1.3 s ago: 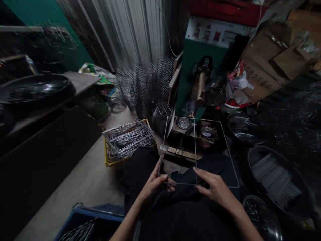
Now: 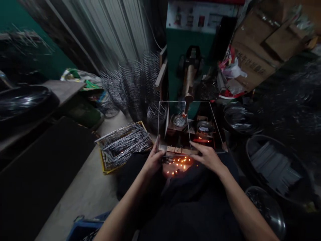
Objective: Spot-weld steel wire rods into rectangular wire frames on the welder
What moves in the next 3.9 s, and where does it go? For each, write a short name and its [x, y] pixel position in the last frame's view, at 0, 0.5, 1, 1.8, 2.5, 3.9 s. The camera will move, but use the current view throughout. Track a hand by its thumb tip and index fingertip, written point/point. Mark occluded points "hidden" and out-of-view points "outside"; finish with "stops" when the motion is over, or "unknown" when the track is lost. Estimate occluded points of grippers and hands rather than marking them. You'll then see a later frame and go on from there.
rectangular steel wire frame: [190, 126] [185, 100] [183, 98] [182, 99] [182, 110] [189, 136]
straight steel wire rod: [189, 126] [184, 100] [182, 98] [181, 99] [182, 110] hidden
left hand: [166, 152]/[159, 139] [165, 116]/[161, 109] [163, 115]/[159, 108] [164, 116]/[159, 109] [162, 130]/[157, 120] [187, 132]/[182, 132]
right hand: [193, 155]/[190, 142] [190, 118]/[190, 109] [189, 116]/[188, 108] [191, 115]/[192, 108] [212, 123]/[212, 123] [262, 196]/[262, 195]

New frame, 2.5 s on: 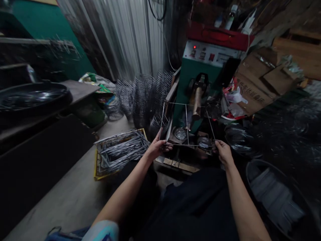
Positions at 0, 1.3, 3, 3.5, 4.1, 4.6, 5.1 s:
rectangular steel wire frame: [187, 125] [191, 151] [167, 144] [169, 143] [185, 143] [188, 140] [189, 138]
small metal piece: hidden hidden hidden hidden [191, 148] [190, 143] [191, 141]
left hand: [166, 141]/[162, 131] [190, 147]/[185, 146] [185, 156]/[183, 157] [176, 149]/[176, 148] [173, 150]/[173, 156] [175, 150]/[175, 154] [175, 150]/[176, 153]
right hand: [214, 141]/[214, 141] [263, 231]/[263, 230] unknown

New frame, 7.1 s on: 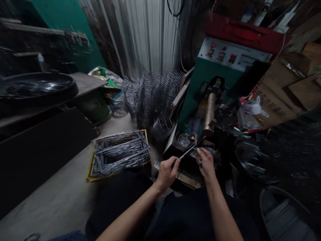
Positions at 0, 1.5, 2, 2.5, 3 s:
rectangular steel wire frame: [192, 148] [198, 146] [197, 148] [200, 162] [25, 223]
left hand: [180, 160]/[180, 164] [184, 150]/[184, 155] [184, 150]/[183, 154] [185, 169]/[184, 173] unknown
right hand: [197, 149]/[198, 152] [203, 145]/[201, 148] [206, 149]/[205, 157] [229, 188]/[228, 188] [222, 185]/[224, 188]

